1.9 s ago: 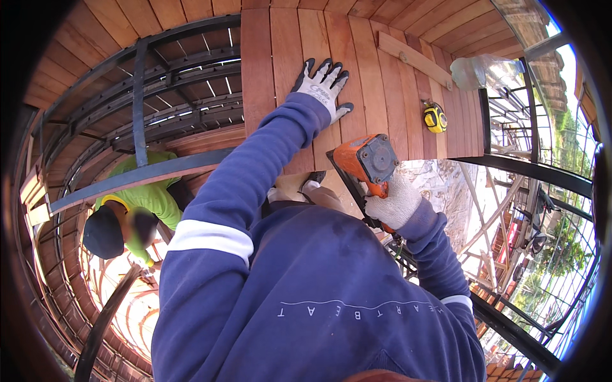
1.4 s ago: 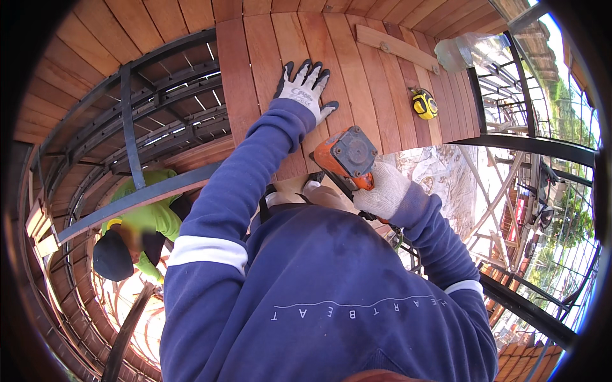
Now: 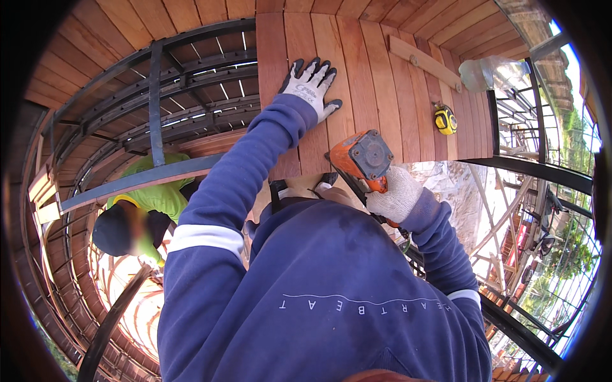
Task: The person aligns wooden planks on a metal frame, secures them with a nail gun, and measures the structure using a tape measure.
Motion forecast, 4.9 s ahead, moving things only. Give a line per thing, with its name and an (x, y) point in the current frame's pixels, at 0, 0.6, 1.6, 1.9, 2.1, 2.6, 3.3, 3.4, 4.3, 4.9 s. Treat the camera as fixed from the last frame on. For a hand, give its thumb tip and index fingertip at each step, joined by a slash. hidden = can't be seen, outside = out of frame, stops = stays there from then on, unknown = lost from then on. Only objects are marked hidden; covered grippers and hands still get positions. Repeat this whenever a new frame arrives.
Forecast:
orange pneumatic nail gun: (362, 167) (363, 166) (341, 163) (362, 159) (353, 165) (332, 168) (328, 166) (325, 167) (303, 165) (306, 162)
right hand: (371, 200)/(371, 186) (369, 198)/(371, 186) (349, 198)/(353, 184) (367, 200)/(365, 186) (362, 200)/(362, 187) (345, 200)/(347, 187) (338, 198)/(346, 188) (339, 201)/(342, 190) (321, 195)/(327, 184) (325, 195)/(328, 183)

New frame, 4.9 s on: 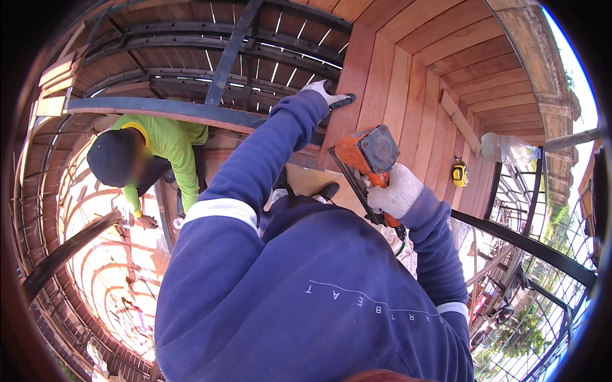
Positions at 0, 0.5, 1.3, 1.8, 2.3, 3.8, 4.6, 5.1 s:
orange pneumatic nail gun: (368, 160) (418, 228) (425, 263) (486, 219) (487, 186) (485, 194) stops
yellow and black tape measure: (460, 173) (460, 173) (460, 173) (460, 173) (460, 173) (448, 248) (443, 258) (439, 258)
right hand: (370, 195)/(372, 187) (403, 246)/(410, 231) (415, 271)/(421, 259) (473, 228)/(486, 219) (475, 195)/(486, 184) (454, 250)/(450, 241) (450, 245)/(444, 245) (449, 245)/(443, 245)

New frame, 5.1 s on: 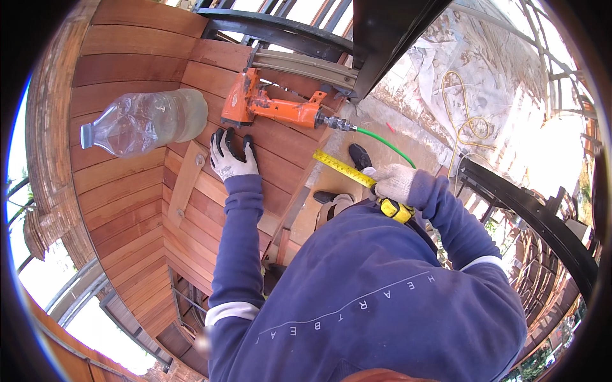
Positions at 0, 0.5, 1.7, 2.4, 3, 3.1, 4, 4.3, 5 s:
yellow and black tape measure: (396, 208) (396, 206) (406, 192) (402, 199) (360, 239) (359, 241) (353, 250) (351, 252) (332, 272)
left hand: (248, 140)/(229, 130) (246, 140)/(228, 130) (247, 139)/(229, 130) (242, 219)/(222, 216) (239, 269)/(223, 270) (239, 269)/(223, 270) (239, 271)/(223, 271) (239, 270)/(224, 270) (218, 285)/(211, 289)
right hand: (377, 189)/(375, 195) (377, 186)/(372, 189) (389, 175)/(383, 175) (387, 184)/(386, 189) (350, 227)/(347, 227) (348, 228)/(345, 228) (341, 236)/(340, 235) (342, 235)/(340, 237) (322, 264)/(321, 262)

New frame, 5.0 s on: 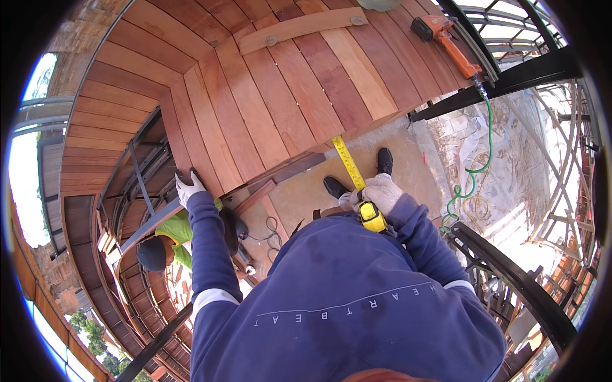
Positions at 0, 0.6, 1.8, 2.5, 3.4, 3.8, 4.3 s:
yellow and black tape measure: (371, 216) (374, 210) (304, 240) (254, 254) stops
right hand: (362, 203)/(359, 202) (367, 190)/(357, 194) (289, 227)/(284, 229) (242, 240)/(235, 242) stops

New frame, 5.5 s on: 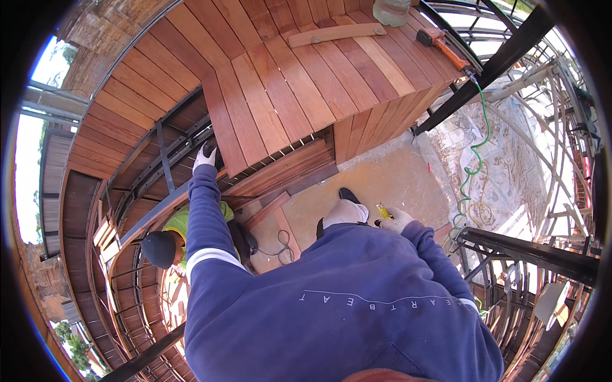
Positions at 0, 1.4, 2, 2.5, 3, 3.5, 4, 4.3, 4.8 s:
yellow and black tape measure: (384, 217) (421, 86) (394, 47) (410, 48) stops
left hand: (216, 145)/(205, 140) (370, 89)/(351, 71) (367, 94)/(339, 89) (301, 124)/(273, 129) (297, 109)/(269, 113) (332, 87)/(302, 87) (312, 79)/(283, 76) (308, 80)/(281, 78) (306, 80)/(281, 78)
right hand: (382, 224)/(385, 217) (421, 93)/(413, 60) (396, 56)/(378, 34) (397, 88)/(380, 74) (386, 81)/(368, 63) (380, 79)/(362, 60) (379, 78)/(363, 60) (374, 74)/(362, 56) (375, 74)/(363, 55)

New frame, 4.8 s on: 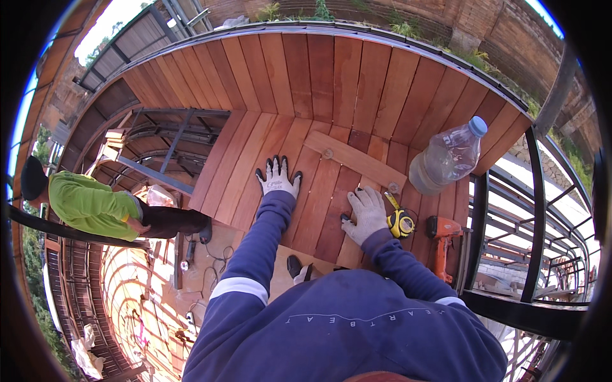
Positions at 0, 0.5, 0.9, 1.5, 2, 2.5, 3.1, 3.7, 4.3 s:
right hand: (346, 220)/(352, 195) (344, 220)/(349, 196) (353, 216)/(355, 194) (366, 207)/(369, 189) (374, 201)/(381, 184) (366, 199)/(379, 182) stops

